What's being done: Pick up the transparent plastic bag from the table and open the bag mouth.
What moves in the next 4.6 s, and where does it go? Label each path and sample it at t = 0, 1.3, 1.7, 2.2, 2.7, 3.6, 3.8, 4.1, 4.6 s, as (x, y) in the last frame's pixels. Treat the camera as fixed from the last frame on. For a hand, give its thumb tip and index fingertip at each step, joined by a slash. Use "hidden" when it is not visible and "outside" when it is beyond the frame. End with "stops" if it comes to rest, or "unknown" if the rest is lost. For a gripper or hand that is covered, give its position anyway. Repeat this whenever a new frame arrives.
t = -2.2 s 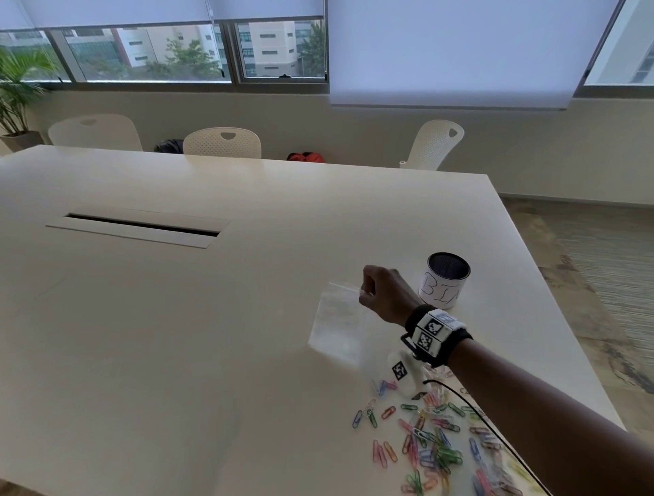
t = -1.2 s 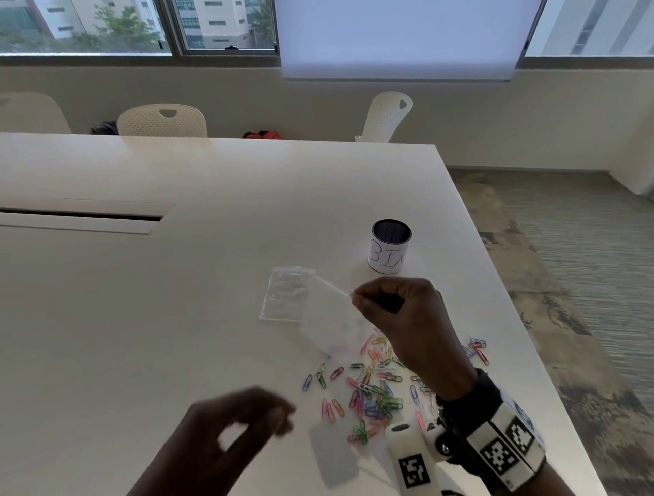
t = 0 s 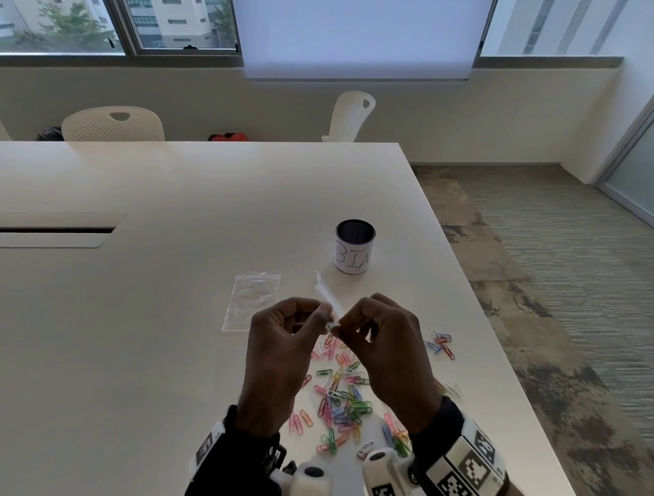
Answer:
transparent plastic zip bag: (328, 301) (350, 291) (342, 307) (341, 324) (339, 319) (337, 292) (331, 290) (324, 289) (329, 297)
left hand: (327, 308)/(330, 310) (336, 310)/(340, 304) (337, 311)/(339, 304) (335, 311)/(334, 308) (329, 317)/(326, 313) (326, 309)/(311, 293) (329, 312)/(316, 294) (328, 312)/(318, 299) (322, 319)/(317, 302)
right hand: (333, 332)/(341, 330) (339, 313)/(337, 310) (344, 315)/(347, 313) (341, 302)/(342, 303) (346, 297)/(350, 296) (344, 309)/(354, 303) (342, 314)/(356, 302) (333, 307)/(353, 301) (342, 299)/(350, 297)

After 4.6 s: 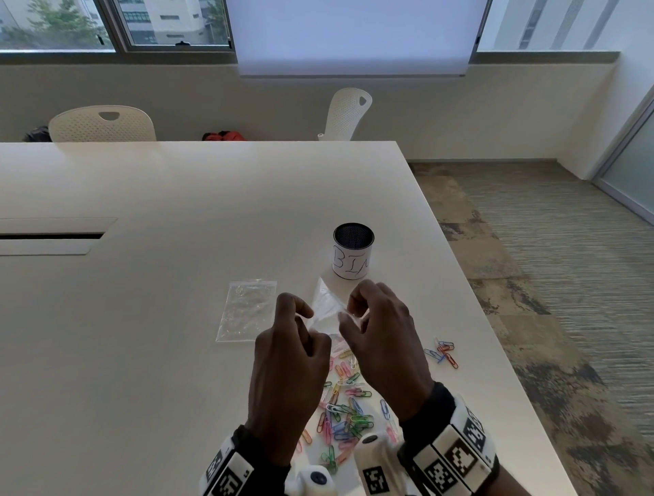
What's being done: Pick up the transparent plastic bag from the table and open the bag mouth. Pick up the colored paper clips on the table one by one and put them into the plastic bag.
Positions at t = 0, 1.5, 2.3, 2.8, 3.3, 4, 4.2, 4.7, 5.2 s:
transparent plastic zip bag: (327, 310) (306, 342) (253, 359) (269, 361) (277, 357) (284, 361) (283, 362) (278, 351) (290, 347)
pinch of colored paper clips: hidden hidden hidden (333, 353) (336, 347) (286, 348) (279, 348) hidden hidden
left hand: (320, 334)/(315, 316) (326, 374)/(308, 301) (276, 383)/(253, 333) (294, 387)/(271, 338) (300, 381)/(278, 335) (307, 383)/(289, 335) (304, 383)/(289, 336) (300, 375)/(278, 327) (309, 376)/(289, 325)
right hand: (341, 311)/(350, 309) (316, 366)/(304, 357) (337, 379)/(324, 320) (335, 354)/(327, 352) (341, 351)/(337, 348) (285, 346)/(282, 339) (283, 348)/(277, 340) (366, 310)/(361, 306) (380, 329)/(357, 317)

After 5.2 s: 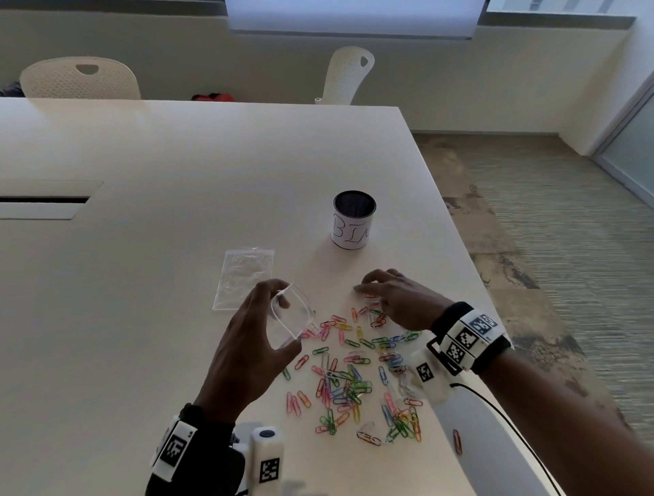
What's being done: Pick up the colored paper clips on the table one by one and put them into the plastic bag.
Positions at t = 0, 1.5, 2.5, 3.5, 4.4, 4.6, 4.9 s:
transparent plastic zip bag: (290, 315) (305, 320) (282, 316) (265, 326) (276, 326) stops
pinch of colored paper clips: hidden hidden hidden hidden (321, 317) (300, 305) (271, 313)
left hand: (309, 344)/(289, 293) (325, 348)/(303, 292) (302, 343)/(276, 287) (282, 351)/(257, 297) (295, 350)/(269, 296) stops
right hand: (380, 299)/(357, 286) (361, 304)/(361, 296) (346, 291)/(339, 287) (320, 362)/(308, 319) (329, 320)/(327, 317) (305, 309)/(305, 304) (277, 316)/(274, 308)

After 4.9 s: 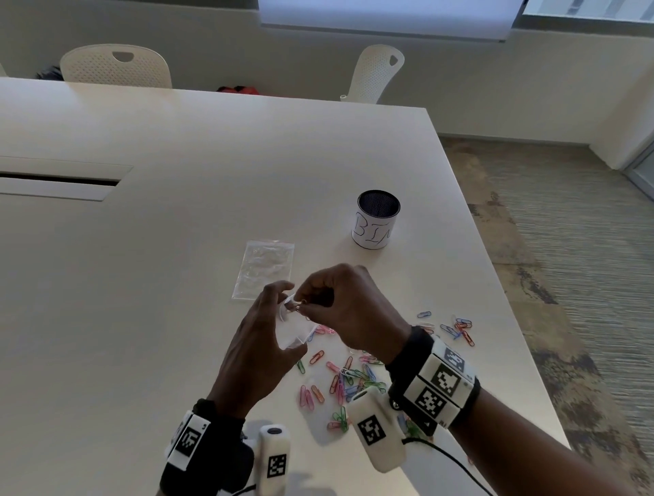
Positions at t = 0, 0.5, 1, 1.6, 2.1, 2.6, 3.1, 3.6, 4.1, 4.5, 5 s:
transparent plastic zip bag: (294, 323) (280, 317) (269, 317) (279, 317) (296, 318) (302, 317) (306, 320) (302, 324) (288, 317) (259, 318) (280, 323)
pinch of colored paper clips: hidden hidden hidden hidden (357, 335) (356, 340) (352, 320) (301, 311) hidden hidden hidden
left hand: (308, 345)/(292, 289) (299, 341)/(274, 288) (288, 340)/(264, 288) (298, 340)/(274, 286) (312, 345)/(291, 288) (313, 344)/(297, 286) (316, 346)/(300, 289) (317, 343)/(301, 289) (303, 339)/(282, 288) (275, 340)/(253, 288) (290, 344)/(273, 295)
right hand: (299, 309)/(297, 301) (322, 323)/(325, 289) (310, 361)/(304, 331) (316, 337)/(298, 337) (354, 362)/(333, 318) (353, 338)/(353, 339) (355, 321)/(352, 315) (307, 316)/(301, 308) (315, 293)/(310, 289) (286, 374)/(276, 365) (335, 354)/(332, 357)

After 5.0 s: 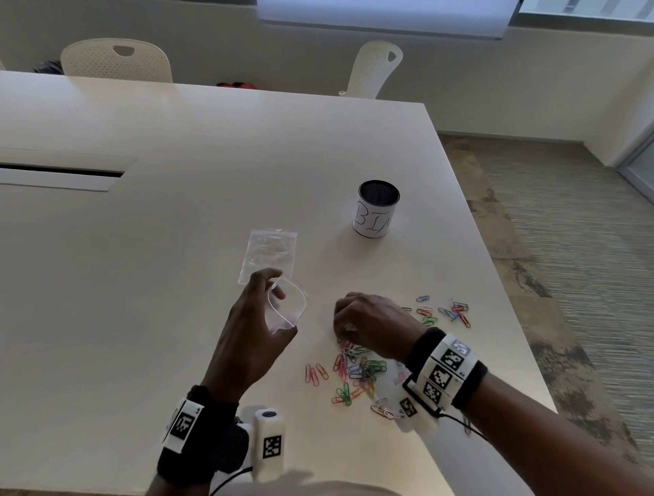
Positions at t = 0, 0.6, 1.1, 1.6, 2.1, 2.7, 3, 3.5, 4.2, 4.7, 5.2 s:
transparent plastic zip bag: (286, 304) (323, 304) (326, 303) (327, 304) (322, 308) (332, 305) (337, 305) (339, 305) (337, 306) (337, 306) (327, 312)
pinch of colored paper clips: hidden hidden (367, 326) (370, 301) (338, 302) hidden hidden hidden hidden hidden hidden
red and blue paper clips: (457, 312) (457, 312) (457, 312) (457, 312) (457, 312) (459, 312) (460, 312) (430, 315) (397, 320) (391, 302) (334, 301)
left hand: (295, 324)/(279, 276) (333, 329)/(318, 275) (335, 329)/(320, 276) (338, 328)/(323, 276) (334, 328)/(323, 278) (342, 329)/(329, 274) (350, 331)/(336, 274) (351, 332)/(337, 276) (349, 333)/(335, 277) (349, 332)/(335, 277) (343, 327)/(337, 281)
right hand: (338, 334)/(335, 337) (363, 340)/(351, 322) (369, 321)/(366, 324) (373, 302)/(371, 295) (333, 290)/(328, 288) (407, 282)/(400, 275) (463, 311)/(460, 296) (410, 325)/(426, 306) (397, 321)/(391, 314) (390, 307)/(390, 300) (335, 305)/(331, 309)

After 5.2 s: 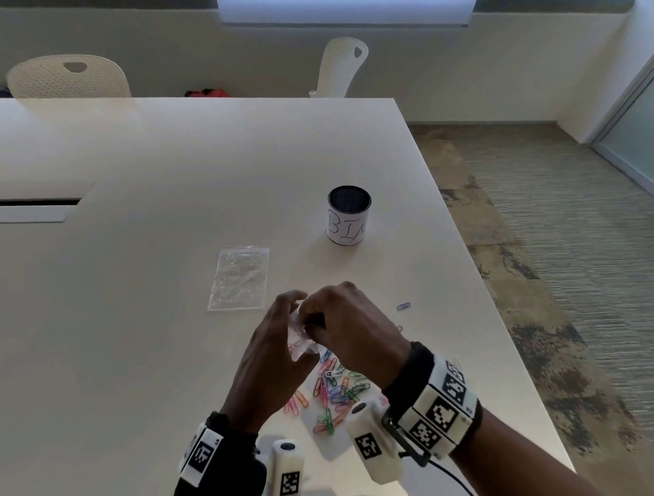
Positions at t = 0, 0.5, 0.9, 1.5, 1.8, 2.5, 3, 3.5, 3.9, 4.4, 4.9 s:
transparent plastic zip bag: (299, 335) (301, 332) (303, 326) (304, 326) (305, 326) (303, 324) (304, 326) (295, 332) (295, 325) stops
pinch of colored paper clips: hidden hidden hidden hidden (358, 344) (356, 345) (356, 332) (297, 324) hidden hidden hidden
left hand: (319, 349)/(308, 302) (319, 345)/(303, 304) (322, 346)/(300, 300) (320, 349)/(299, 302) (322, 349)/(300, 301) (319, 346)/(297, 300) (320, 348)/(300, 302) (310, 345)/(299, 303) (313, 343)/(290, 298) stops
right hand: (306, 329)/(302, 334) (313, 320)/(306, 310) (410, 296)/(406, 289) (360, 353)/(364, 309) (346, 381)/(346, 320) (359, 337)/(353, 344) (354, 324)/(352, 320) (296, 313)/(290, 308) (327, 289)/(319, 283) (324, 337)/(313, 329) (351, 373)/(343, 324)

